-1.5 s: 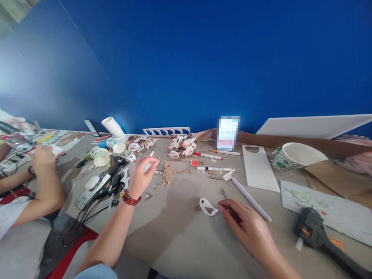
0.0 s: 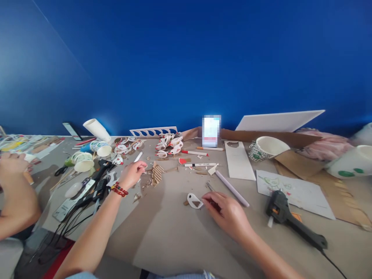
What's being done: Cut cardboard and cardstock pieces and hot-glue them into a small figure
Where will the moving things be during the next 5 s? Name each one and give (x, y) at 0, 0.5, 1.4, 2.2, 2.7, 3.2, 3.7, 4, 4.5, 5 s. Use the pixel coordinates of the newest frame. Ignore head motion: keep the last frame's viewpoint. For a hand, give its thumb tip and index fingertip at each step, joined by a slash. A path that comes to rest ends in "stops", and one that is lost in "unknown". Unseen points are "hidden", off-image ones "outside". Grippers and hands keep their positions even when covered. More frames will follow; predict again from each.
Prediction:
small brown cardboard scrap: hidden (198, 170) (210, 187) (211, 186) (211, 186) (210, 187) (212, 186) stops
left hand: (144, 168)/(147, 168) (196, 174)/(197, 176) (207, 184)/(207, 188) (212, 189)/(208, 192) (211, 189)/(208, 190) (209, 187)/(208, 191) (211, 189)/(210, 191) stops
right hand: (206, 199)/(204, 204) (203, 203)/(202, 207) (215, 189)/(215, 188) (217, 188)/(215, 183) (216, 186)/(215, 189) (214, 188)/(213, 187) (217, 185)/(216, 189) (217, 185)/(215, 184) (214, 190)/(213, 194) (216, 193)/(214, 196)

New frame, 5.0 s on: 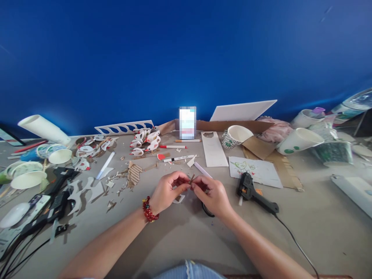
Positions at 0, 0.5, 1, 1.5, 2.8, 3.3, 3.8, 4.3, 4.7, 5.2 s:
black-handled scissors: (205, 208) (205, 208) (205, 208) (205, 208) (205, 208) (205, 204) (181, 185) (191, 180) (200, 175) (201, 178)
small brown cardboard scrap: (191, 180) (191, 182) (190, 183) (189, 183) (154, 171) (171, 176) (177, 173) (180, 175) (193, 192) (193, 193)
left hand: (191, 186)/(189, 183) (188, 186)/(190, 184) (186, 186)/(187, 189) (186, 184)/(188, 187) (149, 170)/(148, 176) (172, 179)/(173, 176) (179, 177)/(175, 179) (179, 178)/(178, 179) (189, 191)/(188, 194) (193, 195)/(189, 198)
right hand: (195, 185)/(193, 189) (195, 188)/(194, 191) (196, 191)/(195, 194) (196, 194)/(196, 196) (208, 193)/(213, 195) (214, 198)/(218, 201) (199, 184)/(197, 179) (200, 186)/(203, 178) (198, 188)/(205, 180) (197, 190)/(206, 180)

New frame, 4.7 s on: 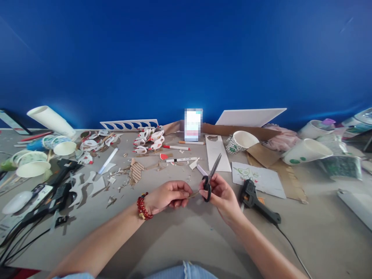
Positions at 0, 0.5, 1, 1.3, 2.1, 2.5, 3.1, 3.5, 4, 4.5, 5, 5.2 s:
black-handled scissors: (209, 179) (208, 180) (206, 182) (206, 182) (202, 183) (203, 180) (201, 184) (200, 185) (198, 184) stops
small brown cardboard scrap: (195, 195) (195, 196) (195, 196) (196, 194) (197, 195) (195, 190) (196, 194) (196, 193) (192, 189) (167, 199) stops
left hand: (191, 194)/(190, 196) (194, 198)/(191, 200) (195, 197)/(192, 200) (195, 196)/(192, 199) (197, 196)/(195, 193) (192, 191)/(190, 189) (196, 194)/(191, 194) (196, 195)/(191, 194) (191, 190)/(191, 188) (167, 198)/(165, 197) (169, 198)/(167, 199) (169, 198)/(167, 199)
right hand: (201, 191)/(208, 183) (199, 193)/(209, 184) (199, 195)/(206, 185) (200, 193)/(207, 185) (198, 192)/(202, 188) (198, 190)/(203, 186) (196, 194)/(203, 188) (194, 197)/(202, 189) (194, 194)/(200, 188) (195, 191)/(200, 187) stops

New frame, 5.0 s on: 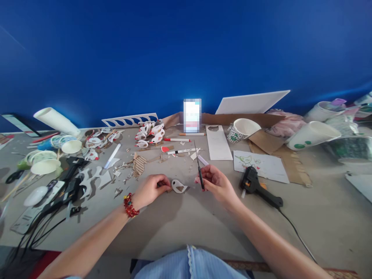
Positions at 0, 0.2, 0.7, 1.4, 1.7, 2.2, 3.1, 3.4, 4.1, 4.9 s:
small brown cardboard scrap: (170, 189) (170, 189) (176, 185) (193, 181) (196, 178) (197, 158) (192, 160) (192, 160) (193, 160) (190, 156)
left hand: (171, 187)/(170, 189) (171, 187)/(170, 189) (175, 184)/(177, 178) (192, 181)/(189, 180) (196, 179)/(192, 177) (192, 160)/(191, 164) (190, 160)/(189, 163) (191, 160)/(189, 163) (192, 159)/(190, 162) (188, 157)/(189, 155)
right hand: (197, 178)/(202, 174) (197, 177)/(201, 174) (194, 183)/(200, 178) (195, 183)/(203, 177) (197, 181)/(206, 176) (203, 179)/(203, 178) (195, 185)/(202, 186) (195, 185)/(203, 186) (193, 184)/(205, 189) (202, 177)/(211, 182)

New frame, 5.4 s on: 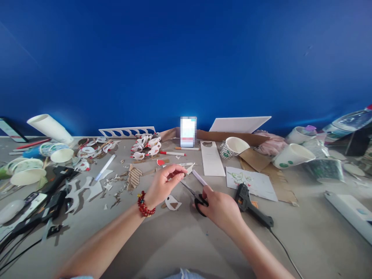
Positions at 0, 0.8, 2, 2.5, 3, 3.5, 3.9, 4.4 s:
black-handled scissors: (195, 196) (196, 207) (196, 207) (196, 207) (197, 196) (191, 191) stops
small brown cardboard scrap: (185, 174) (193, 195) (197, 190) (191, 181) (184, 175) (184, 172) (184, 176) (185, 177)
left hand: (183, 174)/(188, 173) (189, 193)/(200, 178) (196, 189)/(195, 190) (189, 180)/(189, 182) (183, 173)/(182, 176) (181, 172)/(182, 174) (182, 175)/(182, 178) (184, 177)/(183, 180)
right hand: (200, 202)/(205, 198) (198, 199)/(197, 195) (200, 191)/(201, 195) (200, 197)/(204, 199) (205, 204)/(208, 205) (193, 200)/(193, 199) (191, 204)/(195, 205) (191, 203)/(197, 206)

